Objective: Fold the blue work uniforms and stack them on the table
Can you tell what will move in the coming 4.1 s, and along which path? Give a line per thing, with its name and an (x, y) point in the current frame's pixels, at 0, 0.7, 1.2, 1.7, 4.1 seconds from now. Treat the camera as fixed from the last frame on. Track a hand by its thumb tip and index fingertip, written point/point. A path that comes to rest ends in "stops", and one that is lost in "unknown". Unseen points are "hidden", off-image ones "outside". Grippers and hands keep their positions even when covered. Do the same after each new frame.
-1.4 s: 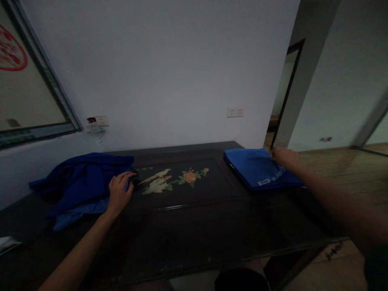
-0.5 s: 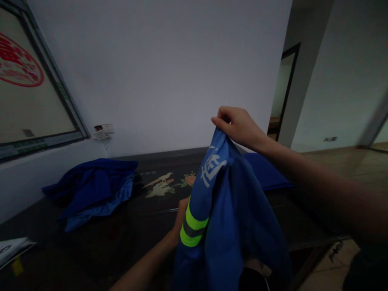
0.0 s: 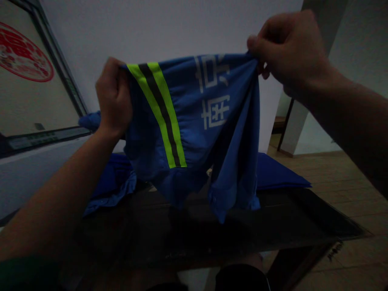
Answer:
light blue work jacket with reflective stripes: (191, 129) (193, 154) (195, 204) (198, 208) (101, 175)
left hand: (126, 73)/(134, 79) (149, 90)/(146, 99) (168, 165)/(166, 154) unknown
right hand: (241, 52)/(244, 67) (225, 84)/(228, 96) (220, 157)/(223, 157) (210, 211)/(207, 193) unknown

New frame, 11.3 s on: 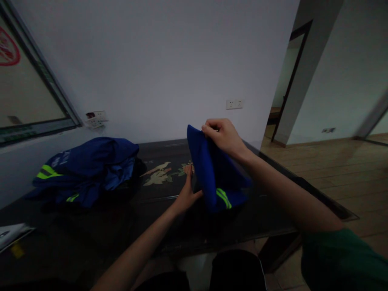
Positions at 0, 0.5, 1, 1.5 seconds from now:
royal blue work trousers with reflective stripes: (218, 174) (199, 203) (196, 212) (144, 102)
left hand: (207, 190)/(192, 166) (170, 192)/(169, 181) (170, 197)/(174, 198) outside/(80, 22)
right hand: (202, 127)/(208, 137) (185, 183)/(182, 176) (206, 174)/(205, 177) outside/(205, 13)

